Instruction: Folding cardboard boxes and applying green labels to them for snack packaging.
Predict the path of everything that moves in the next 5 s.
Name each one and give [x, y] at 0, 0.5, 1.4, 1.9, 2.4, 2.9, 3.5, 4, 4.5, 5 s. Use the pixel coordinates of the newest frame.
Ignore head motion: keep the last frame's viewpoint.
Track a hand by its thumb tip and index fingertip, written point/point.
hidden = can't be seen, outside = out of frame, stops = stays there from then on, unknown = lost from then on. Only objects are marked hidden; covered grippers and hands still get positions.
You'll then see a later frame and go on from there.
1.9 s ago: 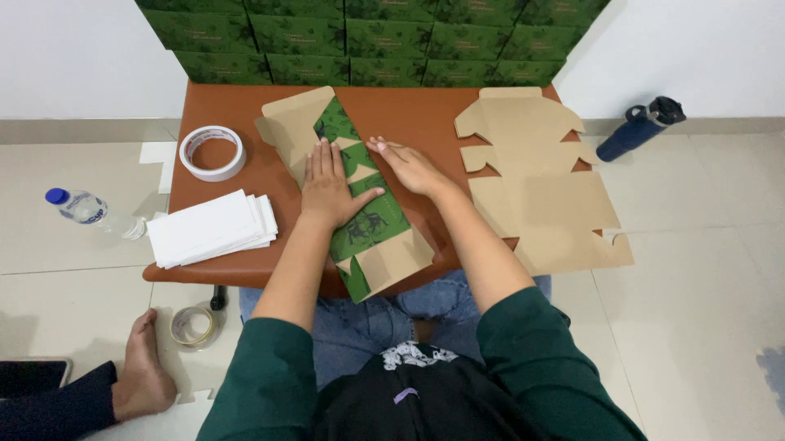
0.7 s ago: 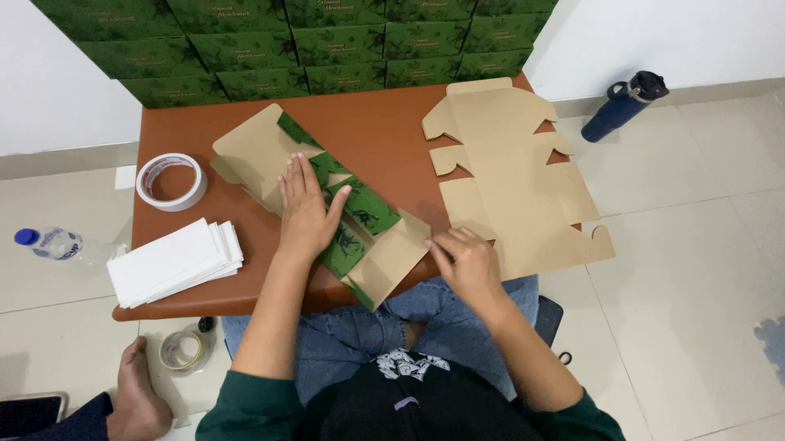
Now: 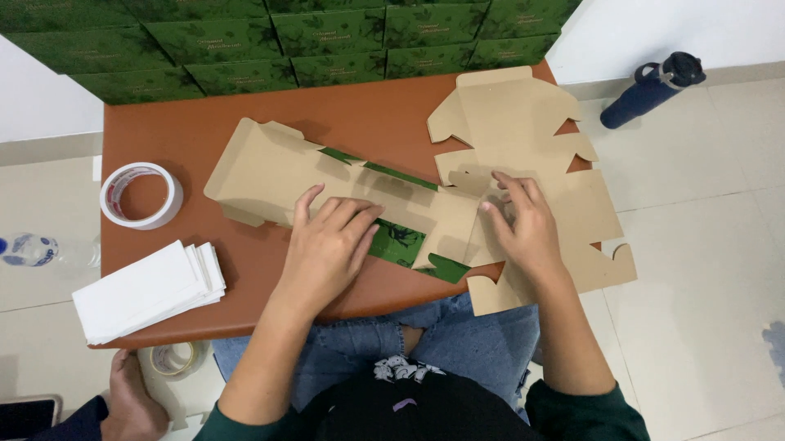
green and brown floral cardboard box: [350, 202] [351, 200] [345, 195] [349, 192] [340, 195] [335, 194] [334, 193] [332, 195] [354, 203] [347, 214]
left hand: [373, 225]/[382, 212] [385, 233]/[389, 202] [396, 246]/[382, 197] [375, 230]/[397, 217] [365, 231]/[399, 215] [371, 233]/[389, 244] [378, 238]/[384, 254] [371, 252]/[377, 262] [322, 261]/[342, 276] [291, 266]/[307, 257]
right hand: [488, 202]/[494, 177] [456, 281]/[460, 268] [434, 257]/[436, 256] [433, 261]/[438, 260] [422, 253]/[425, 255] [414, 258]/[413, 254] [410, 257]/[392, 252] [427, 251]/[416, 243] [478, 275]/[445, 282] [356, 316]/[354, 318]

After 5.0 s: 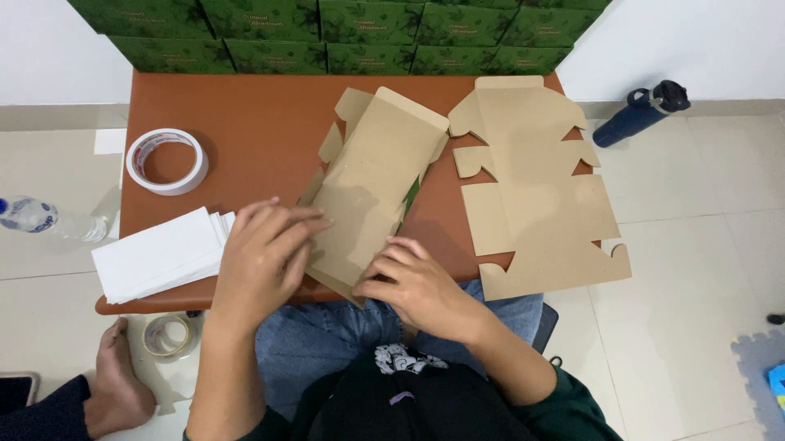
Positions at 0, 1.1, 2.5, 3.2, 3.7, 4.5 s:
green and brown floral cardboard box: [368, 190] [336, 198] [341, 188] [341, 188] [346, 187] [348, 188]
left hand: [311, 235]/[327, 228] [326, 288]/[321, 291] [341, 271]/[340, 263] [352, 267]/[338, 277] [350, 266]/[334, 280] [337, 259]/[335, 259]
right hand: [368, 288]/[365, 292] [356, 263]/[356, 265] [373, 250]/[352, 260] [401, 214]/[390, 201] [403, 216]/[399, 217] [416, 207]/[409, 204]

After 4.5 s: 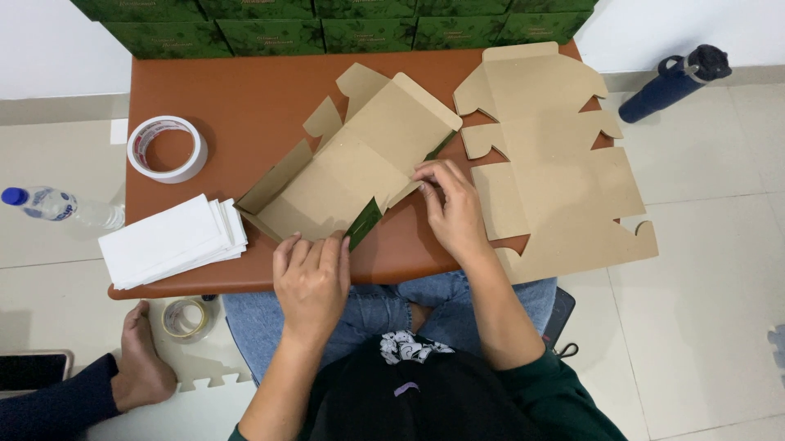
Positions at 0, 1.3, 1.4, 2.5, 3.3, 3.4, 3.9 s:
left hand: [341, 238]/[339, 238] [349, 239]/[344, 239] [349, 240]/[344, 240] [354, 239]/[348, 244] [293, 256]/[307, 244] [317, 257]/[323, 251] [406, 258]/[400, 254]
right hand: [421, 184]/[413, 180] [378, 212]/[371, 215] [379, 211]/[373, 219] [365, 236]/[354, 236] [421, 196]/[405, 205] [432, 188]/[413, 192] [412, 218]/[399, 208]

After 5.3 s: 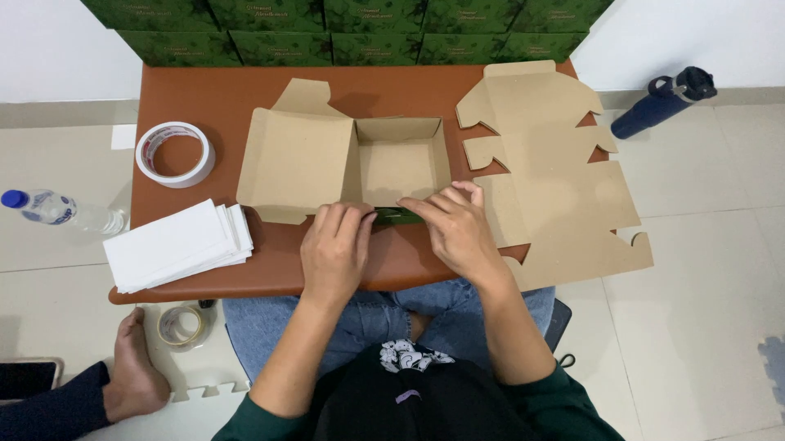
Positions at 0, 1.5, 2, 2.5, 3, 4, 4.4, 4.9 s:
green and brown floral cardboard box: [353, 165] [355, 166] [354, 166] [358, 167] [360, 167] [398, 169] [392, 169] [388, 169]
left hand: [370, 213]/[370, 211] [384, 215]/[381, 219] [384, 212]/[385, 220] [398, 217]/[397, 206] [402, 219]/[403, 205] [362, 248]/[366, 243] [363, 260]/[366, 255] [358, 257]/[361, 253]
right hand: [429, 210]/[403, 203] [428, 212]/[401, 210] [427, 212]/[402, 212] [424, 213]/[404, 215] [413, 216]/[410, 217] [376, 246]/[368, 251] [441, 240]/[439, 238] [449, 237]/[445, 235]

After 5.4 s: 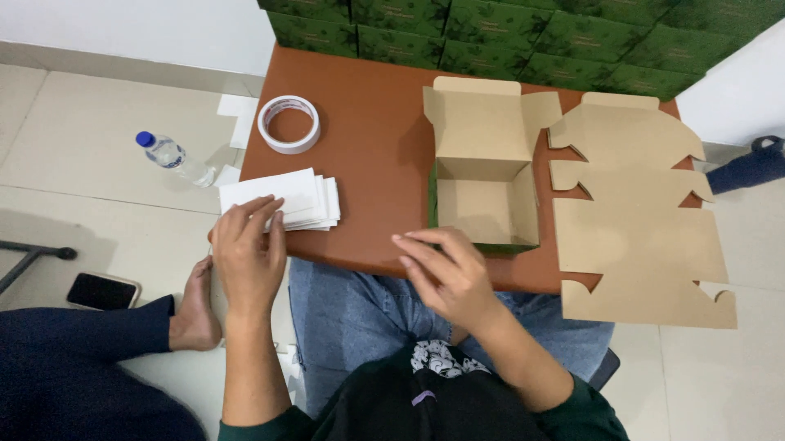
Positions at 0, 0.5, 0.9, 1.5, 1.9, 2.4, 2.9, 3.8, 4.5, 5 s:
white folded paper napkin: [270, 198] [273, 194] [270, 193] [269, 194] [313, 201] [486, 202] [479, 212] [480, 207] [509, 217] [509, 217]
left hand: [278, 214]/[282, 204] [221, 190]/[217, 190] [225, 194]/[220, 184] [221, 188]/[215, 179] [265, 203]/[254, 175] [437, 205]/[441, 178] [430, 198]/[451, 191] [435, 195]/[442, 194] [456, 147]/[466, 143] [423, 86]/[422, 77]
right hand: [401, 253]/[394, 239] [317, 174]/[323, 161] [314, 173]/[315, 168] [313, 177]/[312, 162] [367, 191]/[350, 186] [517, 209]/[515, 202] [499, 192]/[498, 201] [505, 204]/[501, 203] [535, 145]/[534, 144] [562, 99]/[566, 95]

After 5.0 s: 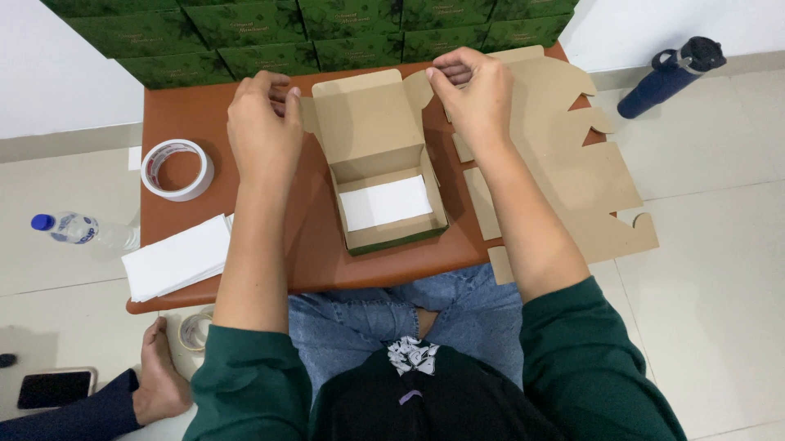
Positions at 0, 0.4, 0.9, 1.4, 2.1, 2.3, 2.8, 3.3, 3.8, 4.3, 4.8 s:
green and brown floral cardboard box: [378, 164] [378, 165] [378, 165] [389, 187] [394, 204] [397, 204] [397, 203] stops
left hand: [289, 97]/[286, 88] [296, 107]/[295, 90] [317, 142]/[314, 120] [341, 212]/[311, 162] [348, 234]/[321, 181] [354, 236]/[320, 181] [348, 240]/[339, 196] [340, 242]/[353, 213] [352, 261]/[362, 238] [352, 246]/[348, 227] [351, 240]/[350, 227]
right hand: [434, 74]/[437, 69] [433, 82]/[432, 73] [447, 117]/[442, 90] [454, 185]/[458, 157] [447, 207]/[455, 176] [447, 211]/[456, 176] [448, 212]/[452, 179] [458, 213]/[446, 190] [455, 240]/[451, 211] [448, 230]/[443, 206] [443, 227]/[438, 218]

